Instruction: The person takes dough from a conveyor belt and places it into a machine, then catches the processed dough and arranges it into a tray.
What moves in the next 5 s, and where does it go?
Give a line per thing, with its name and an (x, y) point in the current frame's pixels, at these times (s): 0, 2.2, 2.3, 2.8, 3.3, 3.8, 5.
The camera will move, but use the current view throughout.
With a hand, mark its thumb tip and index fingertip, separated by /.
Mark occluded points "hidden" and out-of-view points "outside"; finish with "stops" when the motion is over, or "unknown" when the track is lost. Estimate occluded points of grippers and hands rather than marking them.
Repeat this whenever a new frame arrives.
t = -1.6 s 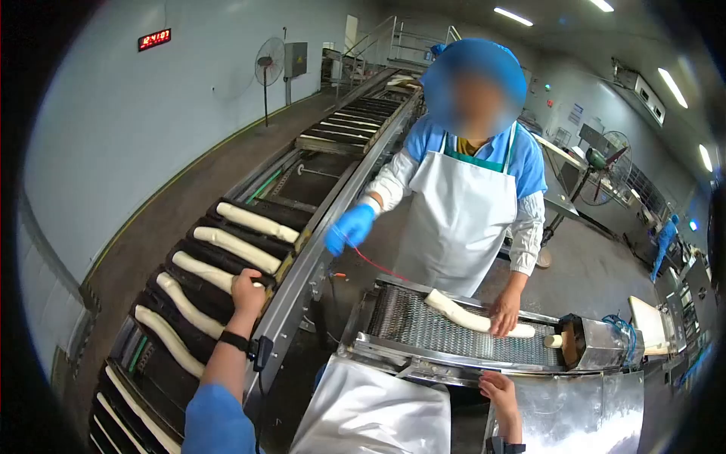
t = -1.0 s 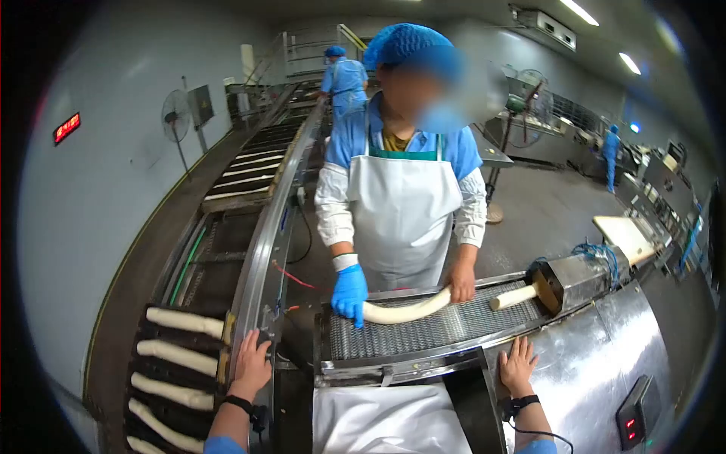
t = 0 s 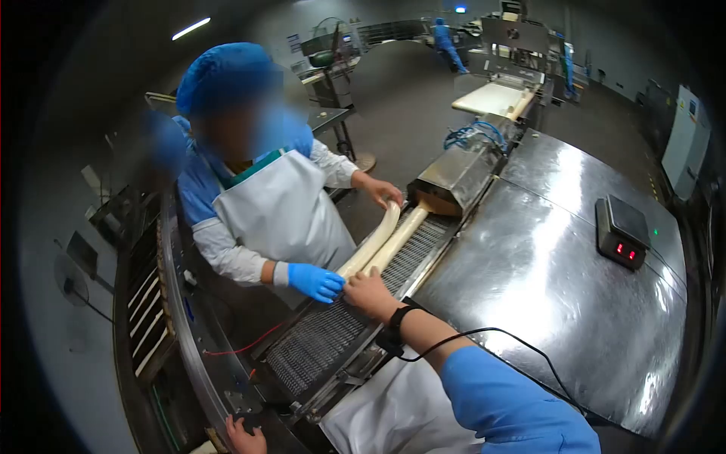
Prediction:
long dough log: (392, 244) (518, 221) (530, 247) (573, 319) (505, 274) (486, 265) (469, 279)
long dough log: hidden hidden hidden hidden (414, 220) (414, 220) (385, 248)
left hand: (255, 432)/(244, 423) (266, 445)/(248, 429) (265, 440)/(250, 425) (256, 434)/(242, 422) (257, 434)/(246, 422) (256, 433)/(244, 422) (252, 429)/(240, 419)
right hand: (352, 297)/(351, 289) (524, 246)/(511, 232) (520, 266)/(509, 256) (572, 316)/(587, 295) (512, 283)/(507, 263) (518, 271)/(511, 259) (359, 297)/(352, 288)

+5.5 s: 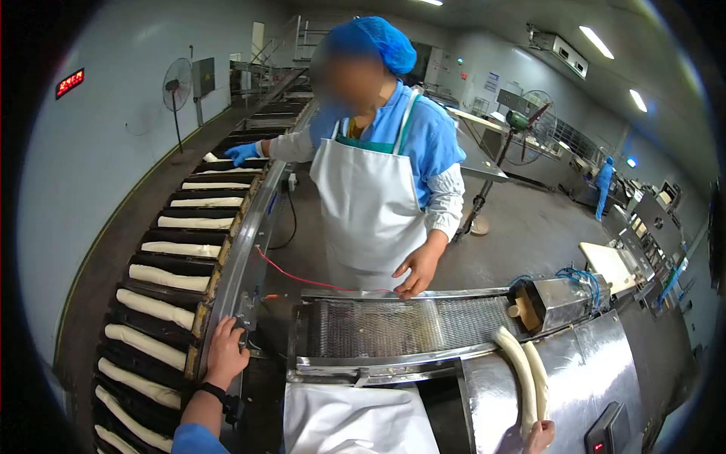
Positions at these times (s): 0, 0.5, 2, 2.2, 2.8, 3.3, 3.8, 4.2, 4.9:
long dough log: (525, 382) (524, 386) (540, 386) stops
long dough log: hidden hidden hidden hidden (490, 290) (490, 290) (490, 290) (463, 296) (486, 351)
right hand: (536, 422)/(537, 423) (516, 399)/(542, 385) (506, 380)/(527, 375) (505, 380)/(526, 374) (506, 370)/(526, 367) (491, 354)/(508, 340) (479, 335)/(483, 311) (442, 319)/(443, 307) (507, 372)/(521, 362)

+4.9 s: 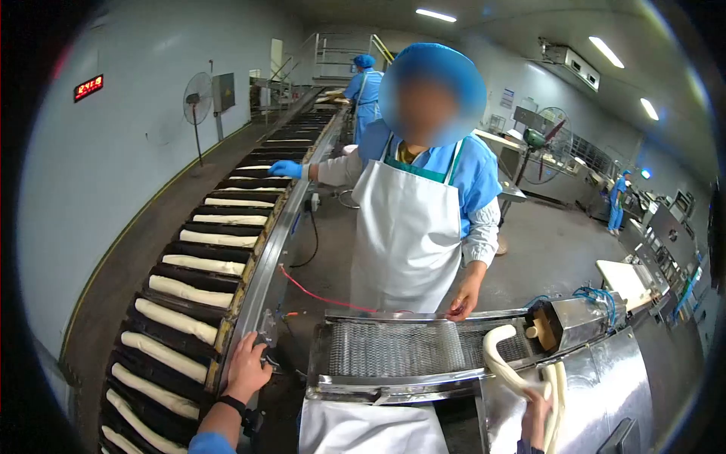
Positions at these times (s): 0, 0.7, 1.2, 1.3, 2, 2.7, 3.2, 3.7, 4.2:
long dough log: (507, 372) (557, 402) (551, 405) (550, 405) (563, 404) stops
long dough log: hidden hidden hidden hidden hidden (529, 332) (529, 332) (529, 332) (496, 332)
right hand: (525, 392)/(539, 382) (532, 419)/(564, 403) (529, 432)/(557, 405) (530, 435)/(558, 406) (587, 404)/(594, 400) (523, 405)/(543, 389) (519, 385)/(540, 377) (505, 370)/(524, 361) (460, 347)/(462, 329)

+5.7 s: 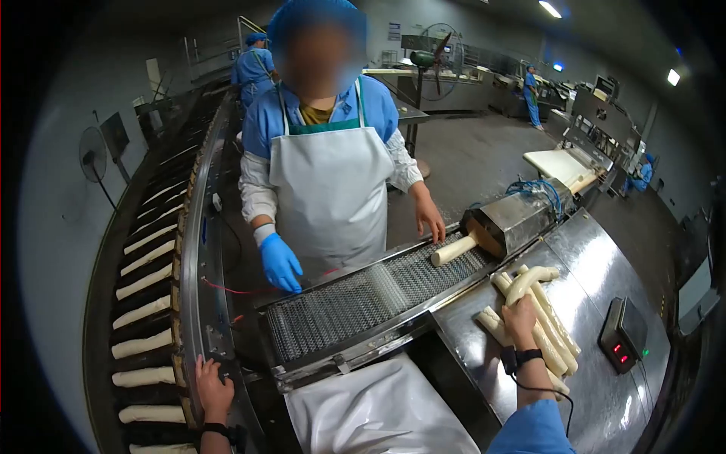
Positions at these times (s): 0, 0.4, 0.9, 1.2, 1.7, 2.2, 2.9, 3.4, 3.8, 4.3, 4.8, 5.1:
long dough log: (513, 350) (513, 350) (513, 350) (513, 350) (479, 338) (503, 316) (520, 332) stops
long dough log: (520, 291) (558, 302) (560, 315) (567, 317) stops
long dough log: hidden hidden hidden hidden (356, 281) (356, 281) (356, 281) (380, 274) (417, 272) (510, 325) (504, 316) (504, 316)
left hand: (224, 381)/(217, 367) (222, 381)/(216, 368) (226, 383)/(219, 370) (223, 381)/(216, 369) (224, 381)/(218, 369) (223, 381)/(218, 370) (224, 380)/(219, 371) (222, 379)/(217, 370) (224, 380)/(219, 370) (151, 347)/(157, 336) (131, 366)/(139, 358) (136, 364)/(144, 357)
right hand: (503, 310)/(518, 300) (570, 313)/(574, 310) (540, 307)/(550, 299) (534, 316)/(548, 304) (484, 337)/(506, 317) (497, 308)/(511, 290) (446, 287)/(449, 266) (398, 285)/(391, 271) (413, 294)/(417, 280) (526, 337)/(542, 327) (538, 303)/(522, 297) (532, 303)/(518, 301)

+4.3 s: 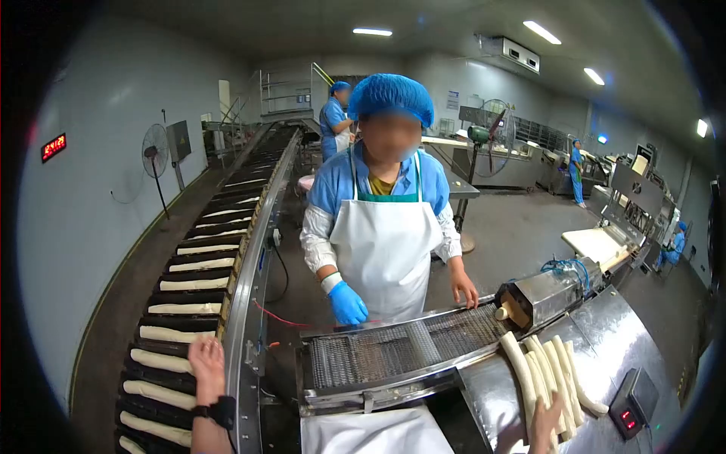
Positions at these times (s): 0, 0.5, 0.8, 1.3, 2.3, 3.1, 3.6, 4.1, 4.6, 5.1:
long dough log: (526, 384) (523, 377) (523, 377) (521, 377) (527, 377) (514, 378) (482, 366) stops
long dough log: hidden hidden hidden hidden (477, 309) (477, 309) (477, 309) (477, 309) (424, 328) (466, 364)
left hand: (193, 340)/(201, 334) (165, 349)/(174, 346) (171, 349)/(180, 346) (245, 387)/(241, 368) (254, 393)/(251, 380) (255, 393)/(252, 380) (256, 391)/(252, 380) stops
right hand: (540, 398)/(555, 390) (554, 365)/(541, 361) (548, 366)/(537, 365) (513, 382)/(528, 367) (534, 388)/(552, 369) (532, 397)/(545, 377) (488, 374)/(500, 359) (449, 355)/(454, 327) (396, 356)/(392, 342) (503, 386)/(514, 376)

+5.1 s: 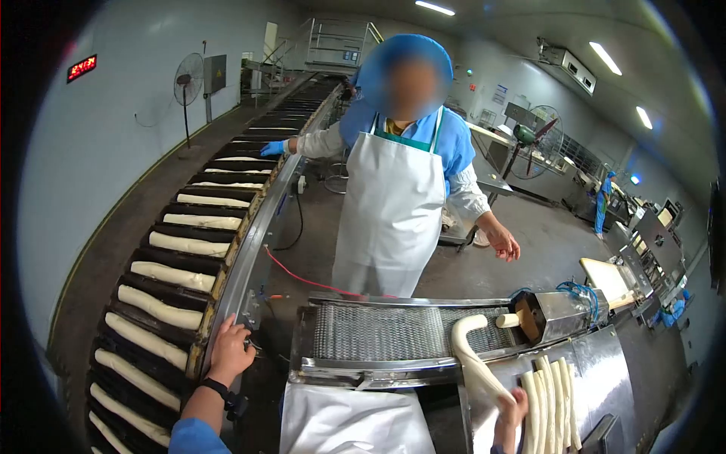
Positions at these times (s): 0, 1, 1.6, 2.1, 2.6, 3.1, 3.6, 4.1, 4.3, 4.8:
long dough log: (478, 368) (524, 407) (526, 395) stops
right hand: (502, 397)/(514, 389) (524, 452)/(541, 445) (521, 417)/(552, 403) (521, 415)/(553, 404) (520, 415)/(551, 407) (520, 414)/(550, 407) (518, 422)/(545, 411) (504, 453)/(529, 438) (513, 443)/(536, 432) (516, 428)/(541, 414)

